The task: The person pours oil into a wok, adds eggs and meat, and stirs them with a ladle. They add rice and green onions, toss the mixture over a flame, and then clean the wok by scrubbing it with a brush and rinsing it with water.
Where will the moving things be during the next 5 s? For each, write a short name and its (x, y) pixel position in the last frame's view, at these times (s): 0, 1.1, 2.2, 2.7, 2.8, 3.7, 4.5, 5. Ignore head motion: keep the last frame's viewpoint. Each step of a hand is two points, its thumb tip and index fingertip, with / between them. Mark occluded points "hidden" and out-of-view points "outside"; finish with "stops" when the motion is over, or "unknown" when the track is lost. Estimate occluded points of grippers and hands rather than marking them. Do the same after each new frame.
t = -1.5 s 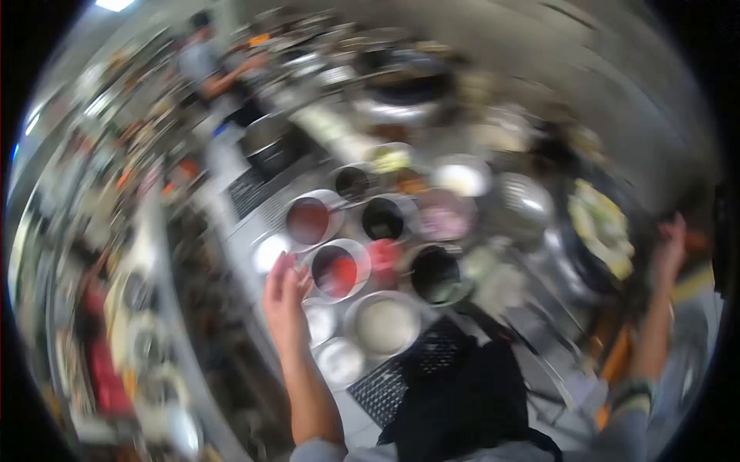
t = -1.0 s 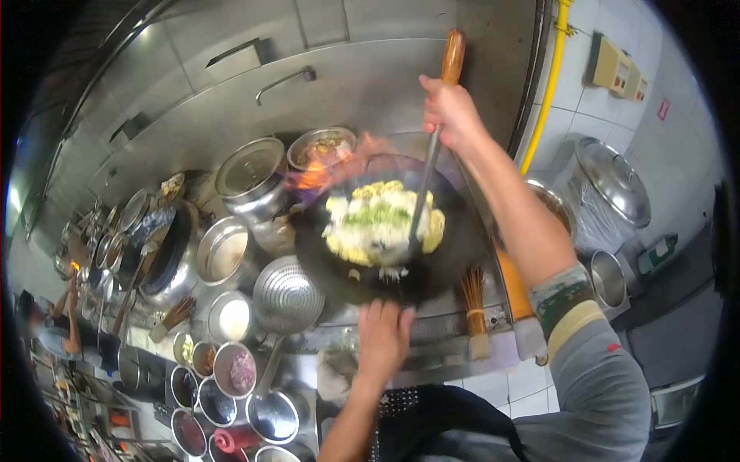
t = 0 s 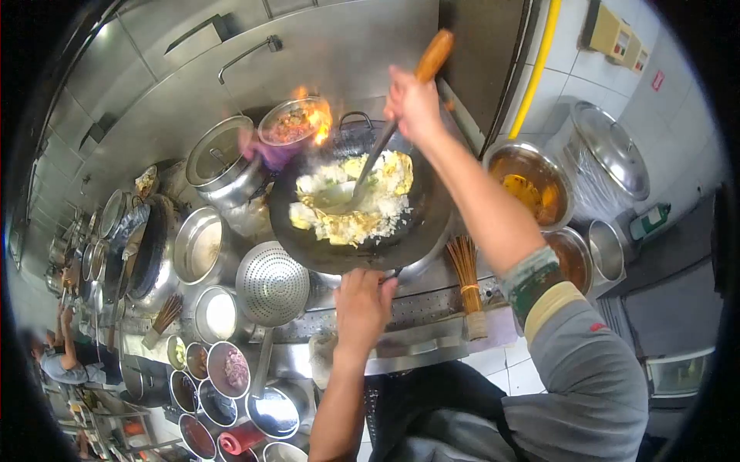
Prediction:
black wok: (360, 199) (357, 195) hidden (359, 197) (360, 197) (366, 230) (362, 194) (366, 209)
metal ladle with wooden handle: (384, 141) (424, 107) hidden (414, 103) (403, 140) (415, 141) (401, 125) (399, 142)
right hand: (391, 62)/(402, 80) (423, 16)/(447, 45) unknown

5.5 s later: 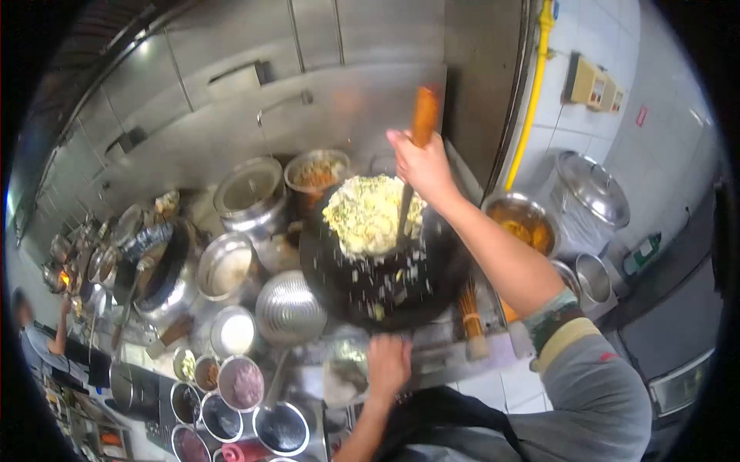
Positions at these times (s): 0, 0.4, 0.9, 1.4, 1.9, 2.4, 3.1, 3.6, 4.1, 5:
black wok: (384, 252) (381, 232) (389, 239) (389, 259) (379, 238) (381, 235) (381, 235) (381, 235) (381, 235) (384, 241)
metal ladle with wooden handle: (410, 185) (417, 192) (427, 168) (438, 182) (449, 168) (402, 184) (394, 195) (423, 189) (426, 202) (428, 184)
left hand: (405, 336)/(399, 336) (398, 308)/(387, 293) (410, 316)/(399, 303) (421, 343)/(414, 339) (401, 307)/(392, 304) (383, 451)/(368, 439) (364, 436)/(353, 424) (360, 437)/(350, 427) (362, 441)/(353, 432) (410, 315)/(399, 306)
right hand: (392, 126)/(404, 145) (424, 118)/(436, 136) (411, 96)/(421, 105) (439, 105)/(452, 121) (448, 93)/(465, 116) (404, 114)/(419, 131) (392, 144)/(406, 168) (440, 137)/(445, 153) (440, 154)/(451, 177) (453, 118)/(465, 134)

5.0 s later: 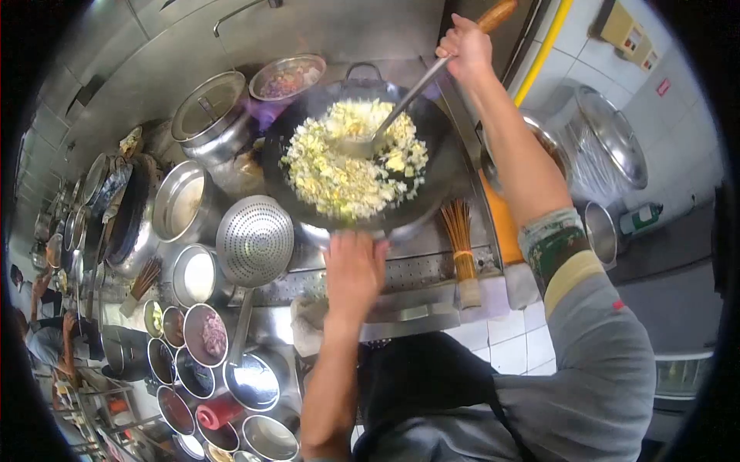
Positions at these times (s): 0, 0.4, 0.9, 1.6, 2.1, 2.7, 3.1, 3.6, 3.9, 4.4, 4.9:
black wok: (358, 156) (366, 171) (364, 175) (358, 148) stops
metal ladle with wooden handle: (419, 87) (442, 90) (421, 112) (376, 78) (412, 100) (428, 124) (411, 214) (433, 211) (427, 204) (435, 155) (450, 116)
red squeeze bottle: (219, 411) (219, 411) (219, 411) (219, 411) (219, 409) (194, 402) (297, 237) (249, 207) (239, 210) (200, 385) (217, 394)
left hand: (387, 255)/(373, 243) (394, 290)/(386, 288) (383, 290)/(374, 287) (326, 335)/(300, 316) (220, 391)/(203, 406) (219, 393)/(169, 376) (351, 227)/(322, 195) (304, 165)/(286, 159) (304, 170)/(283, 149) (197, 363)/(161, 364) (208, 378)/(191, 395)
right hand: (456, 10)/(472, 30) (469, 6)/(489, 28) (440, 26)/(458, 64) (381, 8)/(393, 24) (452, 35)/(448, 42) (444, 76)/(451, 102) (461, 266)/(442, 251) (481, 273)/(458, 253) (468, 237)/(444, 239) (489, 187)/(472, 165) (472, 153)/(456, 129)

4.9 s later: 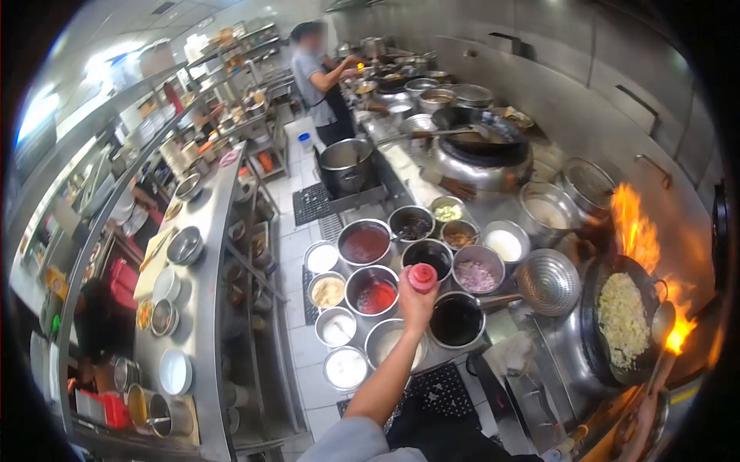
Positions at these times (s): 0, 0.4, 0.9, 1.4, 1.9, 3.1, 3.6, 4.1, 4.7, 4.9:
black wok: (624, 319) (624, 319) (623, 330) (623, 314) (625, 315) (628, 320) (633, 314) (635, 329) (636, 317) (636, 318)
metal ladle with wooden handle: (657, 364) (631, 369) (641, 396) (639, 374) (633, 367) (641, 375) (634, 358) (639, 388) (641, 375) (664, 371)
left hand: (437, 279)/(408, 262) (602, 369)/(612, 337) (603, 378)/(604, 371) (585, 374)/(586, 369) (599, 360)/(601, 353) (579, 376)/(578, 372) (601, 356)/(601, 350) (608, 372)/(608, 367) (582, 374)/(582, 370) (589, 371)/(589, 367)
right hand: (640, 394)/(650, 374) (631, 409)/(642, 386) (642, 441)/(648, 419) (631, 429)/(642, 406) (635, 388)/(629, 380) (633, 423)/(647, 401) (631, 380)/(630, 374) (643, 431)/(648, 411) (633, 421)/(647, 399) (653, 420)/(655, 408)

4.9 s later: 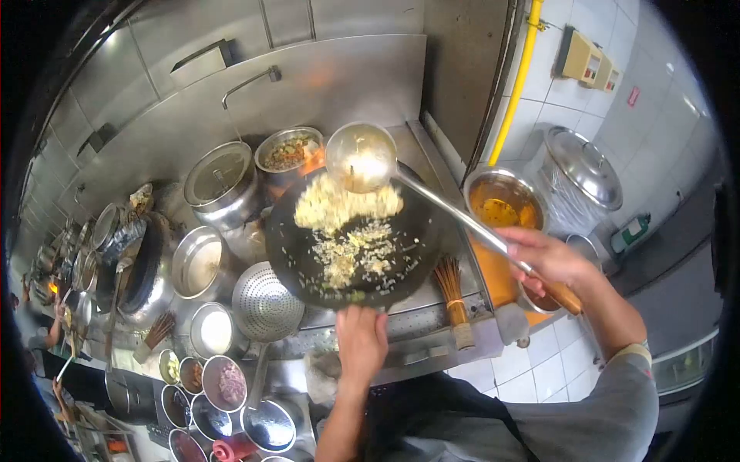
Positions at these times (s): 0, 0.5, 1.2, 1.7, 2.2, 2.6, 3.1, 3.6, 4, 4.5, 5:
black wok: (354, 233) (355, 220) (361, 248) (353, 228) (358, 222) (358, 228) (358, 224) (357, 216) (359, 233) (359, 244) (352, 223)
metal ladle with wooden handle: (451, 210) (428, 245) (464, 248) (445, 213) (430, 247) (430, 234) (430, 231) (413, 234) (416, 226) (459, 248) (440, 239)
left hand: (384, 317)/(378, 318) (371, 324)/(353, 303) (399, 342)/(389, 341) (381, 305)/(373, 302) (380, 305)/(370, 298) (390, 305)/(384, 306) (384, 320)/(377, 320) (376, 297)/(369, 290) (384, 312)/(377, 310) (392, 335)/(385, 335) (381, 297)/(375, 296)
right hand: (507, 251)/(493, 233) (461, 247)/(449, 245) (526, 251)/(505, 232) (498, 251)/(483, 233) (465, 251)/(456, 247) (504, 252)/(480, 234) (485, 251)/(468, 230) (445, 248)/(435, 238) (477, 249)/(457, 231) (526, 256)/(504, 239) (478, 253)/(456, 239)

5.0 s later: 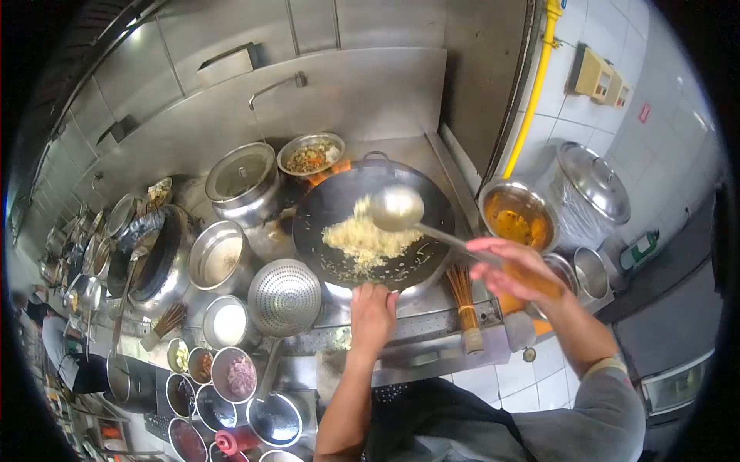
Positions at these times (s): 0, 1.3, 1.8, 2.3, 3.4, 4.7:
black wok: (373, 225) (377, 224) (382, 253) (375, 230) (383, 240) (389, 235)
metal ladle with wooden handle: (457, 243) (408, 191) (429, 182) (425, 172) (417, 178) (413, 172)
left hand: (397, 297)/(391, 296) (397, 293)/(390, 292) (407, 341)/(403, 341) (393, 305)/(387, 304) (409, 331)/(401, 329) (414, 305)/(405, 306)
right hand: (491, 256)/(471, 244) (400, 117)/(414, 136) (431, 105)/(441, 123) (421, 96)/(436, 119) (407, 103)/(420, 120) (392, 100)/(411, 111)

